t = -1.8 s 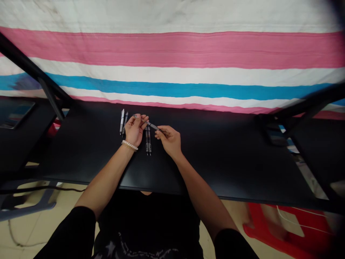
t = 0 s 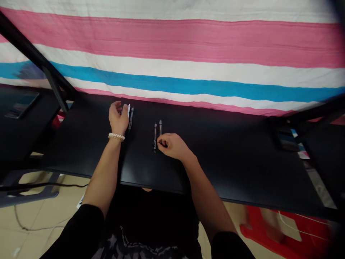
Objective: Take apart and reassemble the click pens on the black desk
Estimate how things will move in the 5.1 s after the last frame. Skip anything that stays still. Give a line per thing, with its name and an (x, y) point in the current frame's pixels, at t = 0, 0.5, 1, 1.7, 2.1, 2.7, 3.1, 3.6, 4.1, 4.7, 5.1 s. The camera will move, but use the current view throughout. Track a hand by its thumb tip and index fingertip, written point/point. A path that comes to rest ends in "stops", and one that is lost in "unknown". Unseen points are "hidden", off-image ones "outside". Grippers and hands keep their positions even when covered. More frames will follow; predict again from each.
gray and black click pen: (160, 134) (157, 125) (159, 125) (158, 121) (158, 121) (159, 123) (158, 122) (156, 124) (110, 120) (105, 119) (118, 124)
gray and black click pen: (155, 138) (155, 138) (155, 138) (155, 138) (155, 138) (155, 138) (155, 138) (155, 138) (155, 138) (155, 138) (158, 128)
left hand: (125, 104)/(121, 102) (152, 112)/(154, 113) (147, 108)/(149, 109) (144, 108)/(145, 110) (145, 109)/(146, 111) (147, 110)/(147, 112) (145, 109)/(145, 111) (146, 109)/(147, 111) (94, 98)/(100, 100) (95, 100)/(99, 103) (110, 99)/(110, 103)
right hand: (159, 145)/(158, 146) (160, 132)/(162, 131) (164, 125)/(161, 132) (164, 126)/(162, 123) (162, 128)/(162, 122) (164, 127)/(163, 127) (164, 126)/(162, 126) (164, 126)/(161, 135) (164, 125)/(163, 132) (155, 140)/(154, 139) (158, 139)/(157, 138)

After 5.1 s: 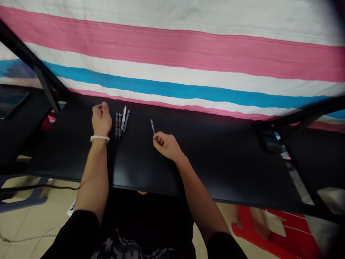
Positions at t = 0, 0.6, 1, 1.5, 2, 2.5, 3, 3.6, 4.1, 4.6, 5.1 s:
white click pen: (123, 119) (123, 119) (123, 119) (123, 119) (123, 119) (123, 119) (123, 119) (123, 119) (123, 119) (123, 119) (141, 142)
gray and black click pen: (126, 122) (126, 122) (126, 122) (126, 122) (126, 122) (126, 122) (126, 122) (126, 122) (126, 122) (126, 122) (144, 145)
gray and black click pen: (120, 125) (120, 125) (120, 125) (120, 125) (120, 125) (120, 125) (120, 125) (120, 125) (120, 123) (120, 121) (140, 145)
gray and black click pen: (116, 125) (116, 125) (116, 125) (116, 125) (116, 125) (116, 125) (116, 125) (116, 125) (116, 125) (117, 121) (137, 150)
gray and black click pen: (154, 132) (151, 127) (152, 126) (153, 125) (155, 127) (153, 125) (151, 129) (146, 132) (145, 130) (132, 122) (148, 144)
left hand: (106, 101)/(106, 105) (143, 113)/(144, 114) (142, 115)/(143, 116) (142, 114)/(142, 115) (143, 114)/(144, 116) (141, 113)/(142, 115) (140, 112)/(142, 114) (142, 113)/(141, 118) (129, 106)/(126, 104) (120, 119)/(115, 115) (144, 142)/(141, 136)
right hand: (154, 142)/(153, 141) (157, 130)/(155, 137) (159, 129)/(157, 126) (161, 128)/(160, 127) (159, 130)/(160, 130) (159, 129)/(158, 129) (154, 133)/(153, 139) (144, 144)/(147, 149) (143, 138)/(147, 143) (130, 122)/(134, 116) (147, 145)/(147, 139)

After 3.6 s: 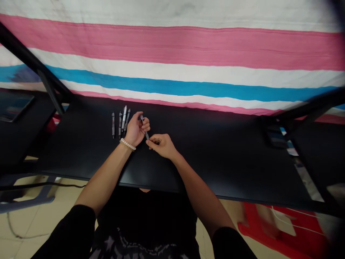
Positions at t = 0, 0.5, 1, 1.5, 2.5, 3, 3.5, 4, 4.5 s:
white click pen: (124, 119) (124, 119) (124, 119) (142, 140) (151, 149) (155, 154) (158, 157) (156, 150) (156, 150)
gray and black click pen: (128, 118) (128, 118) (128, 118) (145, 142) hidden hidden (161, 159) (160, 155) (159, 151)
gray and black click pen: (120, 125) (121, 123) (121, 121) (141, 144) (151, 161) (153, 159) (155, 157) (153, 150) (153, 150)
gray and black click pen: (113, 125) (113, 125) (117, 120) (137, 149) (144, 162) (148, 160) (151, 158) (151, 150) (151, 150)
gray and black click pen: (146, 130) (146, 129) (133, 121) (149, 142) hidden hidden (163, 159) (170, 150) (154, 126)
left hand: (142, 111)/(141, 116) (128, 105)/(126, 103) (121, 118)/(115, 115) (144, 140)/(141, 134) (166, 137)/(168, 132) (164, 131)/(164, 135) (164, 129)/(163, 136) (161, 127)/(163, 132) (148, 115)/(149, 113)
right hand: (145, 142)/(148, 147) (144, 136)/(147, 141) (130, 121)/(134, 115) (148, 143)/(148, 137) (137, 176)/(157, 149) (141, 162)/(156, 140) (152, 169)/(159, 147) (167, 162)/(164, 162) (155, 132)/(156, 128)

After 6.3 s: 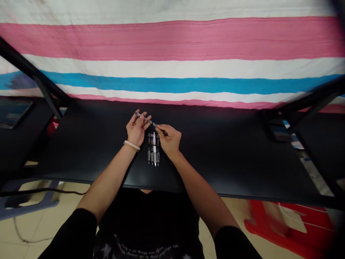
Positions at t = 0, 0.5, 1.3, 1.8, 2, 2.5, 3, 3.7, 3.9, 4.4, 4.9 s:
gray and black click pen: (158, 150) (158, 150) (158, 150) (158, 148) (159, 145) (159, 135) (148, 128) (149, 127) (148, 126) (145, 124) (149, 126)
gray and black click pen: (150, 122) (149, 121) (110, 129) (101, 118) (105, 118) (106, 128) stops
left hand: (144, 115)/(140, 111) (142, 114)/(138, 111) (96, 109)/(100, 114) (112, 121)/(102, 112) (115, 121)/(109, 114) (150, 118)/(149, 115) (142, 115)/(140, 114) (140, 114)/(140, 115) (138, 114)/(139, 114) (131, 112)/(132, 113) (138, 114)/(139, 114)
right hand: (157, 127)/(155, 128) (156, 127)/(156, 127) (158, 127)/(156, 130) (158, 146)/(157, 148) (160, 144)/(159, 146) (158, 136)/(159, 135) (152, 130)/(151, 136) (151, 133)/(151, 128) (151, 132)/(151, 130) (153, 130)/(152, 130) (154, 130)/(154, 126)

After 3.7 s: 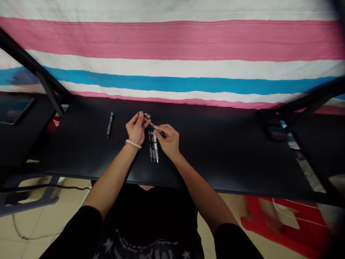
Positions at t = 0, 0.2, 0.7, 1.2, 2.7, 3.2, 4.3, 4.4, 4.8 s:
white click pen: (156, 147) (156, 147) (156, 147) (156, 147) (156, 147) (156, 147) (147, 124) (145, 122) (146, 120)
gray and black click pen: (153, 125) (151, 124) (148, 122) (152, 123) (130, 130) (119, 115) (117, 123) stops
left hand: (143, 112)/(143, 113) (142, 112)/(142, 112) (135, 110)/(135, 111) (141, 112)/(142, 112) (118, 109)/(123, 111) (123, 121)/(120, 106) (149, 116)/(147, 110) (146, 115)/(143, 109) (145, 113)/(140, 110)
right hand: (154, 130)/(154, 126) (154, 130)/(154, 128) (156, 128)/(155, 128) (157, 128)/(157, 123) (159, 127)/(158, 132) (154, 137)/(155, 135) (149, 131)/(152, 129) (149, 128)/(150, 127) (152, 127)/(152, 124)

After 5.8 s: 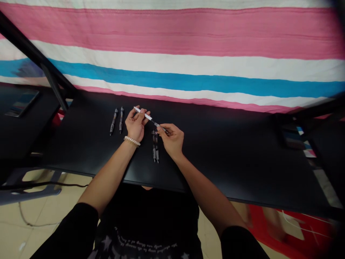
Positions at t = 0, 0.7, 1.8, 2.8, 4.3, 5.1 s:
white click pen: (148, 117) (150, 119) (149, 120) (133, 122) (123, 124) (123, 124)
gray and black click pen: (157, 147) (157, 147) (157, 147) (157, 147) (150, 127) (151, 126)
left hand: (144, 109)/(139, 108) (147, 111)/(142, 109) (148, 111)/(144, 109) (137, 114)/(131, 110) (145, 113)/(145, 112) (139, 112)/(139, 111)
right hand: (158, 127)/(157, 126) (158, 126)/(158, 125) (156, 129)/(154, 131) (154, 139)/(155, 134) (153, 134)/(150, 134) (153, 135)/(156, 130)

